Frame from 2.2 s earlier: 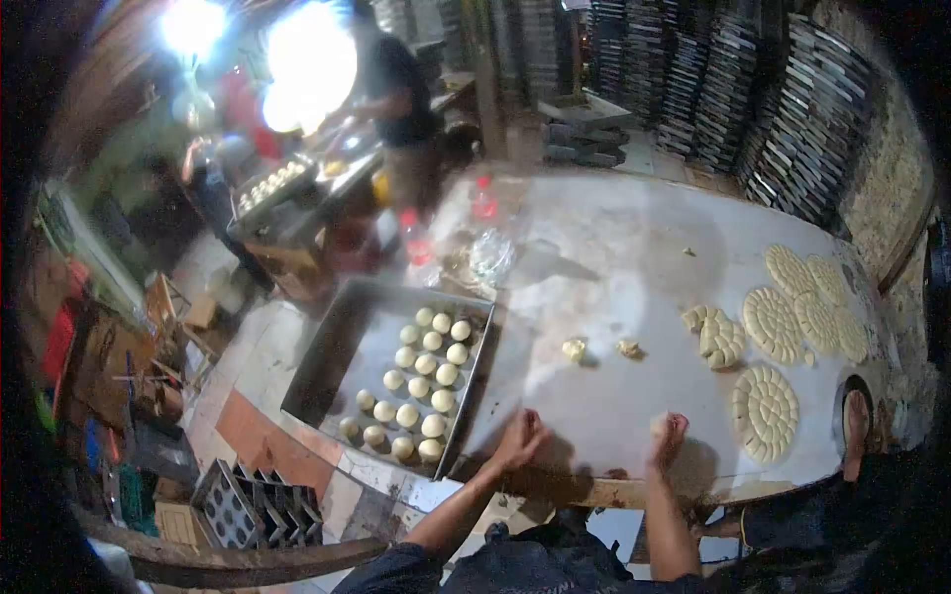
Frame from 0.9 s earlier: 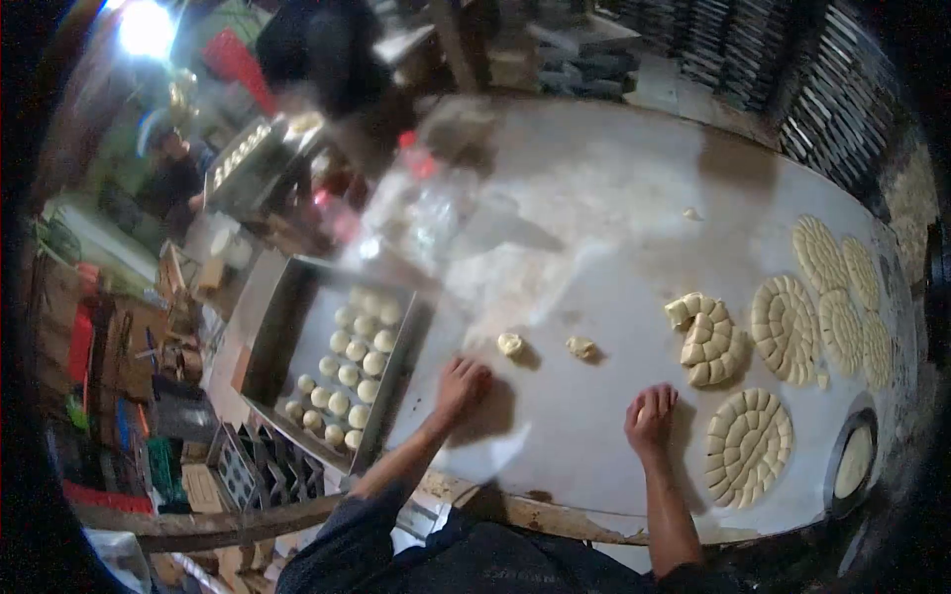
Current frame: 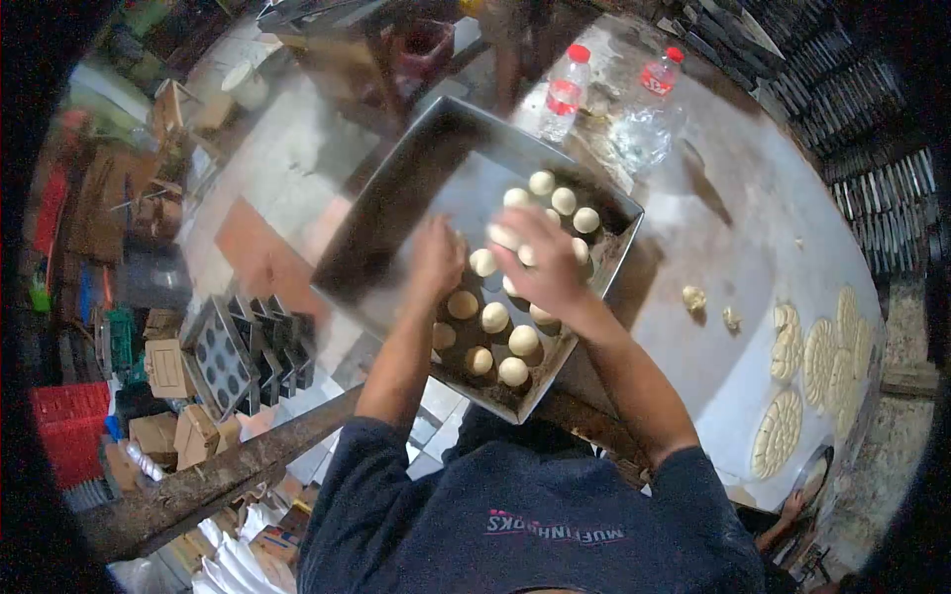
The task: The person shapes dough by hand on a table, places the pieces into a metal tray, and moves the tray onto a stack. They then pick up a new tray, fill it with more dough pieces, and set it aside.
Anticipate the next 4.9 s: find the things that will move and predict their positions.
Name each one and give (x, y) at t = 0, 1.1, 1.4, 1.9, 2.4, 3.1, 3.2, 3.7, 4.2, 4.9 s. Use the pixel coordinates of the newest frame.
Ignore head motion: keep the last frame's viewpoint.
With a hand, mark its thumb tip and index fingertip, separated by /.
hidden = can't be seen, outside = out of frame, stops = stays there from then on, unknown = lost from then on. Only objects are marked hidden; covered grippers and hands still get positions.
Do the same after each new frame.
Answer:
small dough ball: (449, 249) hidden hidden (528, 265) (528, 265) (528, 265) (528, 265) (528, 265) (528, 265) hidden
small dough ball: hidden (761, 300) (764, 332) (703, 389) (678, 381) (678, 346) (700, 371) (697, 360) (684, 334) (479, 198)
small dough ball: hidden hidden (764, 336) (691, 402) (681, 394) (746, 421) (730, 409) (734, 401) (751, 386) (626, 262)
left hand: (459, 239)/(447, 212) (778, 311)/(771, 300) (770, 334)/(767, 314) (705, 390)/(709, 383) (689, 389)/(690, 377) (683, 362)/(687, 339) (707, 380)/(709, 363) (704, 361)/(708, 355) (692, 341)/(697, 332) (497, 191)/(492, 171)
right hand: (499, 247)/(504, 213) (740, 440)/(743, 443) (739, 436)/(739, 440) (690, 405)/(687, 398) (695, 394)/(688, 381) (735, 416)/(746, 410) (723, 405)/(733, 400) (733, 393)/(737, 390) (752, 372)/(755, 372) (624, 267)/(634, 242)

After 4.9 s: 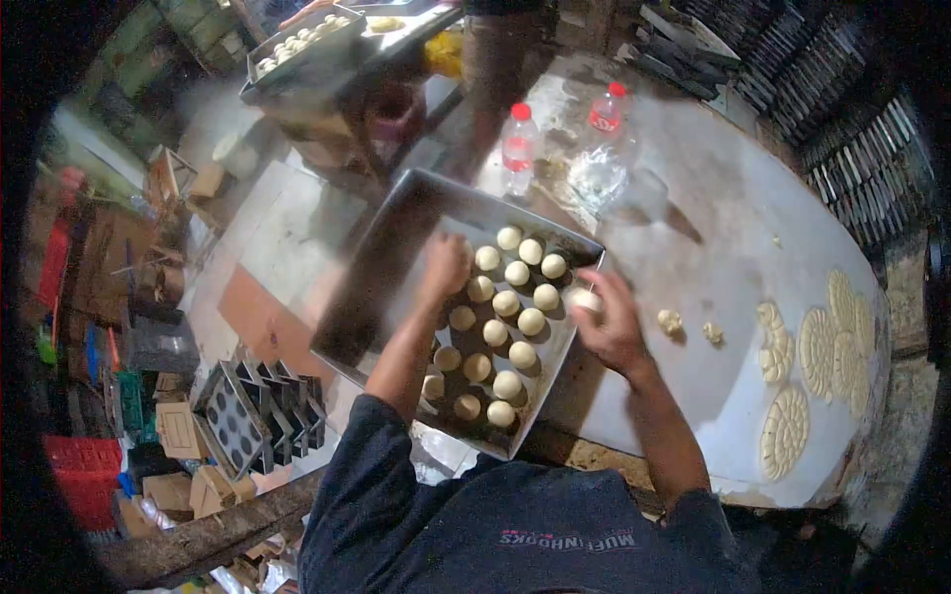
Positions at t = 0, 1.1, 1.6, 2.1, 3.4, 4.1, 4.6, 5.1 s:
small dough ball: (584, 301) hidden hidden hidden hidden (482, 231) stops
small dough ball: hidden (746, 298) (700, 357) (636, 405) (660, 357) (646, 405) (349, 355) hidden
small dough ball: hidden (737, 299) (681, 346) (648, 402) (718, 400) (713, 414) (527, 381) hidden
left hand: (469, 250)/(463, 232) (762, 314)/(762, 293) (724, 358)/(704, 356) (649, 407)/(643, 399) (671, 362)/(672, 355) (659, 400)/(666, 388) (360, 346)/(359, 327) (384, 322)/(366, 294)
right hand: (582, 306)/(588, 282) (739, 441)/(744, 442) (749, 429)/(753, 432) (659, 409)/(672, 405) (737, 395)/(741, 391) (724, 399)/(728, 397) (517, 390)/(515, 365) (610, 366)/(615, 361)

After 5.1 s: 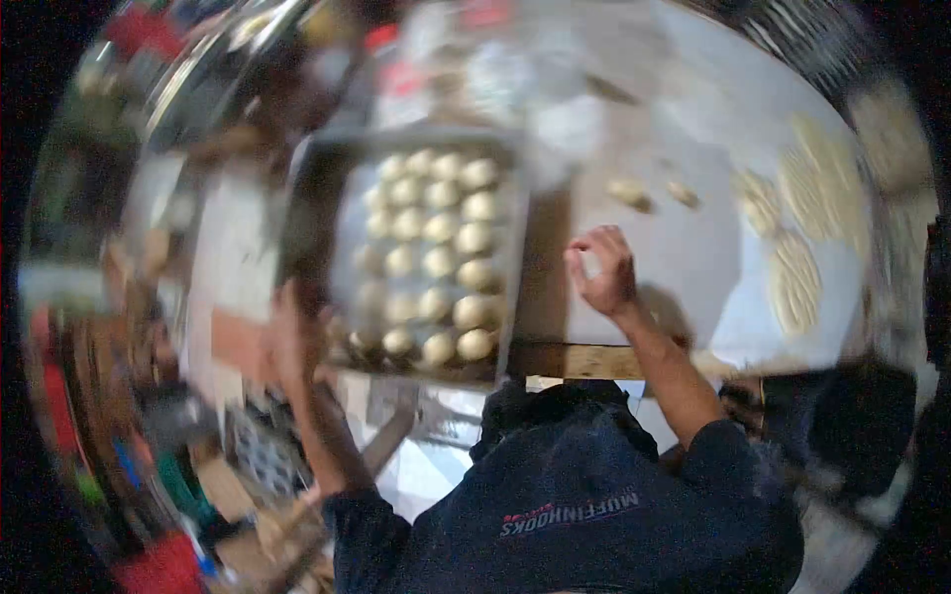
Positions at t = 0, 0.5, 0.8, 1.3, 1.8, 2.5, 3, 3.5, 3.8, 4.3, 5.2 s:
small dough ball: hidden (727, 176) (730, 177) (649, 276) (584, 305) (612, 322) (593, 307) (585, 332) (321, 306) hidden hidden
small dough ball: hidden (726, 183) (718, 185) (648, 270) (692, 285) (714, 323) (732, 285) (726, 286) (542, 269) hidden hidden
partly used cluster of cut dough: (758, 202) (758, 202) (758, 202) (758, 202) (758, 202) (758, 202) (758, 202) (758, 202) (758, 202) (758, 202) (772, 214)
left hand: (324, 295)/(301, 275) (740, 184)/(732, 173) (743, 184)/(734, 166) (668, 283)/(658, 251) (613, 299)/(604, 292) (634, 310)/(633, 301) (612, 296)/(614, 277) (588, 330)/(601, 300) (325, 298)/(318, 276) (343, 270)/(313, 239) (777, 208)/(774, 204)
right hand: (571, 256)/(575, 249) (745, 299)/(750, 295) (761, 282)/(766, 285) (700, 278)/(695, 281) (712, 277)/(711, 280) (713, 312)/(716, 304) (728, 275)/(730, 270) (712, 278)/(711, 274) (534, 271)/(527, 259) (553, 273)/(555, 266) (756, 289)/(763, 289)

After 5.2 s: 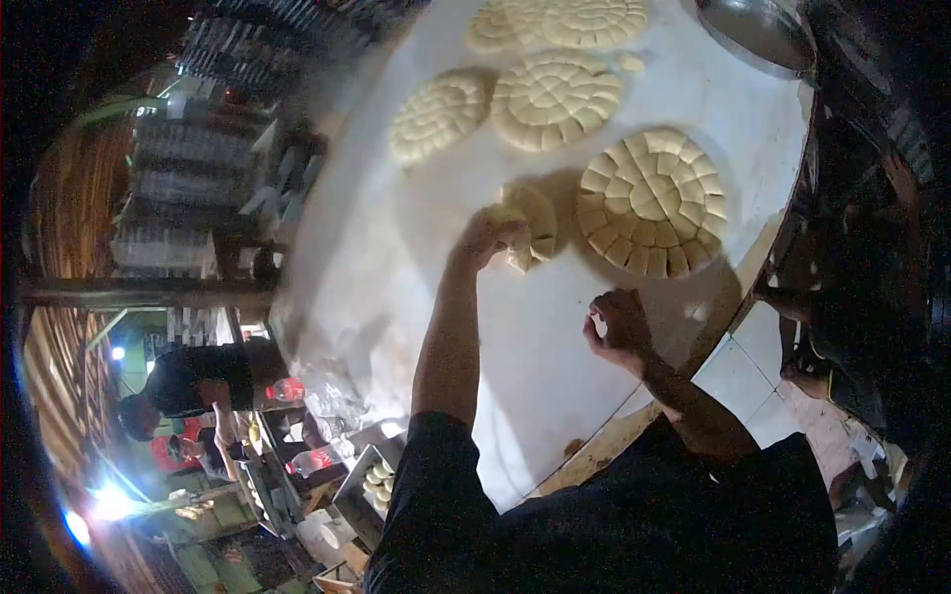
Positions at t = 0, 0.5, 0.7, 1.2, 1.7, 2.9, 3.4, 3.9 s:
small dough ball: (502, 235) (485, 381) (479, 435) (473, 481) (460, 450) (463, 434) (425, 524) (416, 524)
small dough ball: (516, 241) (488, 365) (493, 419) (499, 447) (617, 355) (535, 354) (445, 502) (426, 515)
partly used cluster of cut dough: (526, 226) (501, 311) (495, 324) stops
left hand: (517, 220)/(518, 211) (495, 363)/(478, 366) (489, 425)/(472, 419) (469, 474)/(469, 470) (482, 431)/(461, 422) (475, 416)/(471, 408) (439, 507)/(431, 495) (430, 507)/(428, 501)
right hand: (593, 317)/(597, 309) (581, 335)/(588, 332) (555, 405)/(561, 401) (493, 434)/(503, 421) (599, 345)/(605, 332) (533, 343)/(529, 339) (440, 492)/(444, 489) (418, 504)/(428, 496)

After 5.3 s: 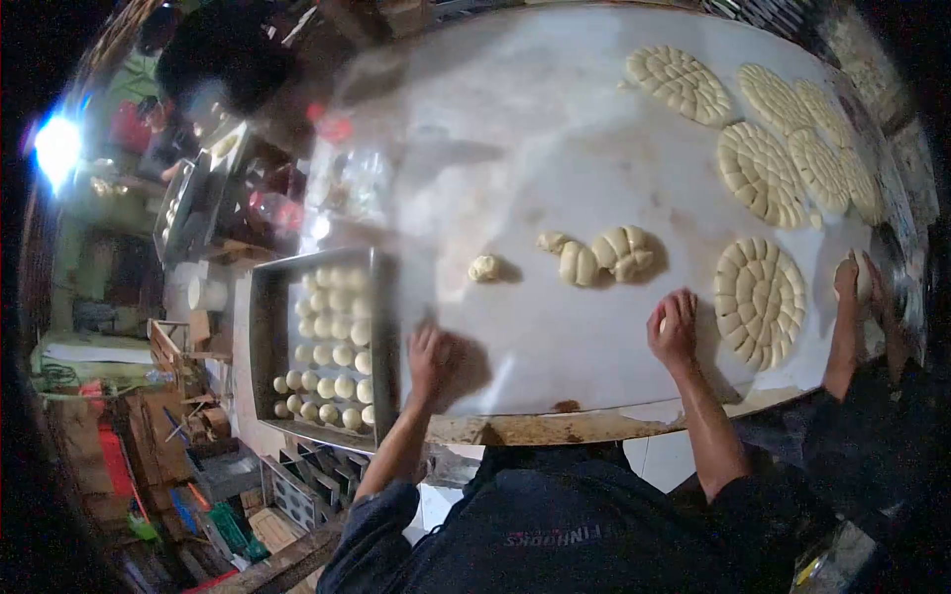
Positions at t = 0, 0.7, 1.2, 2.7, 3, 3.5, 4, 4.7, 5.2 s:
small dough ball: (434, 350) (264, 376) (265, 359) hidden hidden hidden hidden hidden hidden
small dough ball: (667, 324) (442, 343) (253, 365) hidden hidden hidden hidden hidden hidden
small dough ball: hidden hidden hidden (438, 431) (372, 475) (373, 461) (567, 387) (455, 360) (469, 360)
small dough ball: hidden hidden hidden (457, 448) (393, 490) (402, 468) (602, 385) (685, 365) (686, 328)
left hand: (453, 341)/(449, 334) (279, 364)/(272, 349) (281, 390)/(266, 376) (454, 438)/(437, 413) (388, 476)/(379, 465) (388, 460)/(383, 447) (569, 380)/(570, 364) (481, 351)/(465, 332) (495, 350)/(494, 339)
right hand: (657, 308)/(660, 304) (452, 329)/(451, 321) (312, 368)/(307, 360) outside outside outside (598, 392)/(596, 365) (668, 352)/(679, 344) (669, 319)/(672, 312)

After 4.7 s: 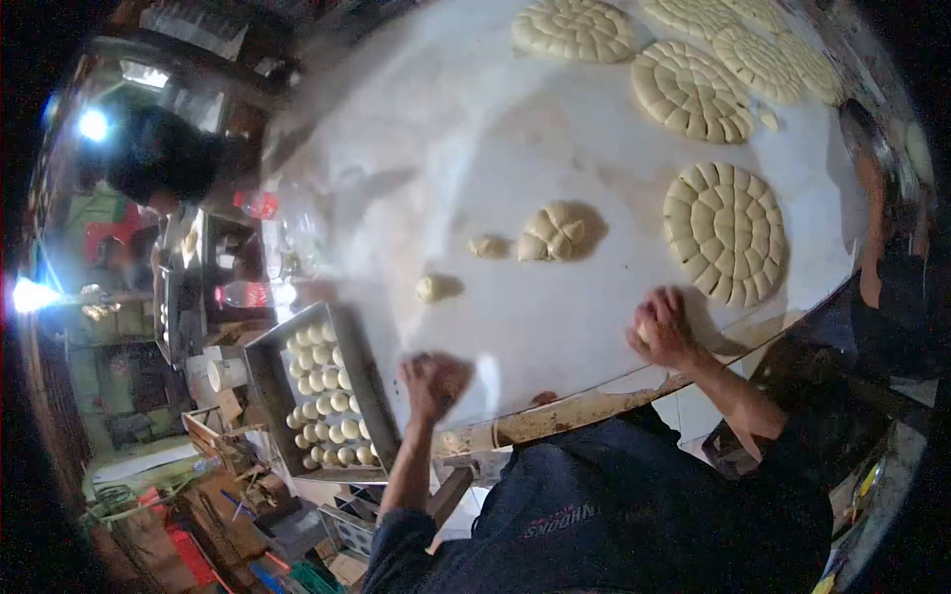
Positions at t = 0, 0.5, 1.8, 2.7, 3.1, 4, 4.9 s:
small dough ball: (431, 380) (441, 378) (418, 378) (441, 438) (425, 485) (486, 366) (433, 328)
small dough ball: (652, 328) (644, 288) (453, 366) (501, 449) (458, 484) (591, 351) (583, 285)
left hand: (453, 365)/(433, 352) (462, 362)/(458, 351) (427, 373)/(435, 364) (458, 433)/(463, 428) (435, 481)/(435, 475) (492, 352)/(484, 347) (441, 317)/(439, 308)
right hand: (630, 319)/(640, 307) (623, 284)/(624, 276) (432, 364)/(440, 361) (463, 455)/(477, 430) (441, 476)/(447, 470) (581, 349)/(584, 341) (568, 271)/(574, 270)

